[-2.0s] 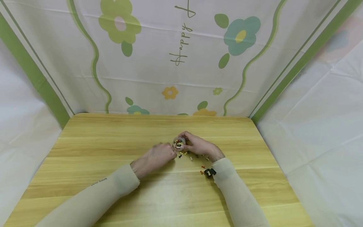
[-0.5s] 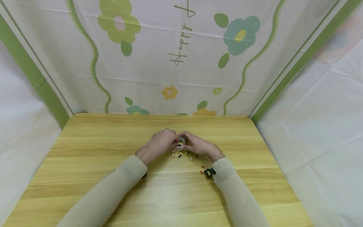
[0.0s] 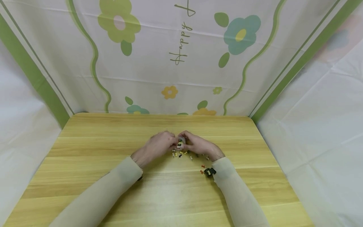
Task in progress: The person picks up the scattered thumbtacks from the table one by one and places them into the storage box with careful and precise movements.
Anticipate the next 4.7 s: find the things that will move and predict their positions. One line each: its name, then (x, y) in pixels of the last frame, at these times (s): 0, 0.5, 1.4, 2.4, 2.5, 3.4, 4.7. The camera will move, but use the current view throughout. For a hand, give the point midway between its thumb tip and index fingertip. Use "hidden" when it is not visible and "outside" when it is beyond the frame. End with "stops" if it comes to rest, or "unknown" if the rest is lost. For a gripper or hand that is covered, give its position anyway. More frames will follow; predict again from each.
left hand: (175, 149) (173, 158) (175, 148) (177, 143) (177, 145) (174, 155) (178, 143)

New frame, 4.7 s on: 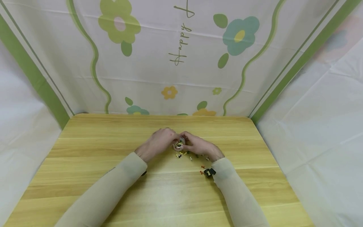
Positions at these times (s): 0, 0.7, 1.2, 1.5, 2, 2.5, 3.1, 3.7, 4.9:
small round clear storage box: (179, 144) (180, 144) (180, 144) (180, 144) (180, 144) (179, 144) (178, 144) (167, 151) (163, 152)
left hand: (177, 143) (175, 154) (173, 158) (173, 159) (172, 158) (176, 148) (174, 143) (164, 146) (164, 154)
right hand: (178, 143) (179, 143) (179, 143) (179, 143) (179, 143) (178, 143) (178, 143) (167, 149) (198, 146)

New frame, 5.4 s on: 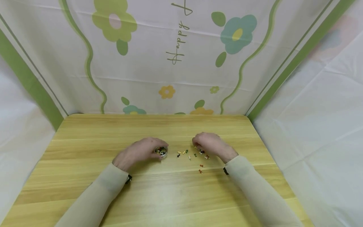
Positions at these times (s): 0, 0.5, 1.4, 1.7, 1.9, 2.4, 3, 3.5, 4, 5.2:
yellow thumbtack: (196, 148) (190, 147) (178, 145) (169, 147) (166, 148) hidden hidden hidden hidden hidden
right hand: (197, 150) (195, 149) (177, 147) (169, 149) (166, 149) (167, 146) (178, 152) (178, 154) (175, 152) (166, 148)

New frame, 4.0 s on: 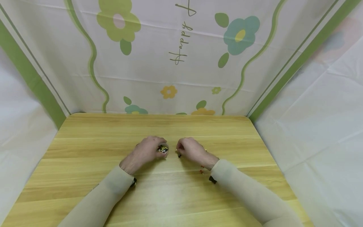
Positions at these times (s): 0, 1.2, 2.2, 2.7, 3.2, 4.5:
black thumbtack: (180, 156) (180, 156) hidden hidden (170, 149) hidden
right hand: (177, 151) (168, 148) (178, 160) (174, 157) (170, 150) (179, 145)

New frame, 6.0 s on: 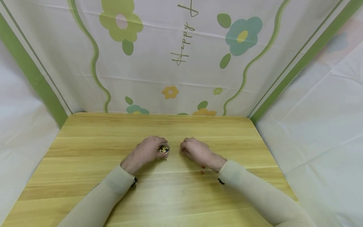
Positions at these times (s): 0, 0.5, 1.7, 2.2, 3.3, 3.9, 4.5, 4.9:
green thumbtack: hidden hidden hidden hidden (188, 152) (176, 148) hidden hidden
right hand: (181, 154) (172, 149) (178, 147) (185, 152) (187, 154) (175, 149) (167, 149) (173, 148)

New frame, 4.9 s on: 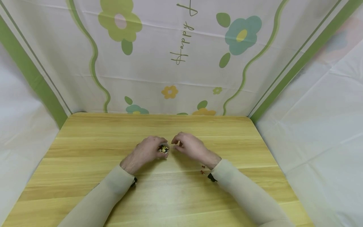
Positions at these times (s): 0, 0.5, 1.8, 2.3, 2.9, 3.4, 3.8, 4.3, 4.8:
white thumbtack: (192, 158) (192, 158) hidden (177, 151) hidden hidden hidden hidden hidden
right hand: (173, 148) (181, 152) (189, 159) (178, 154) (166, 149) (171, 146) (182, 146) (192, 153) (199, 156)

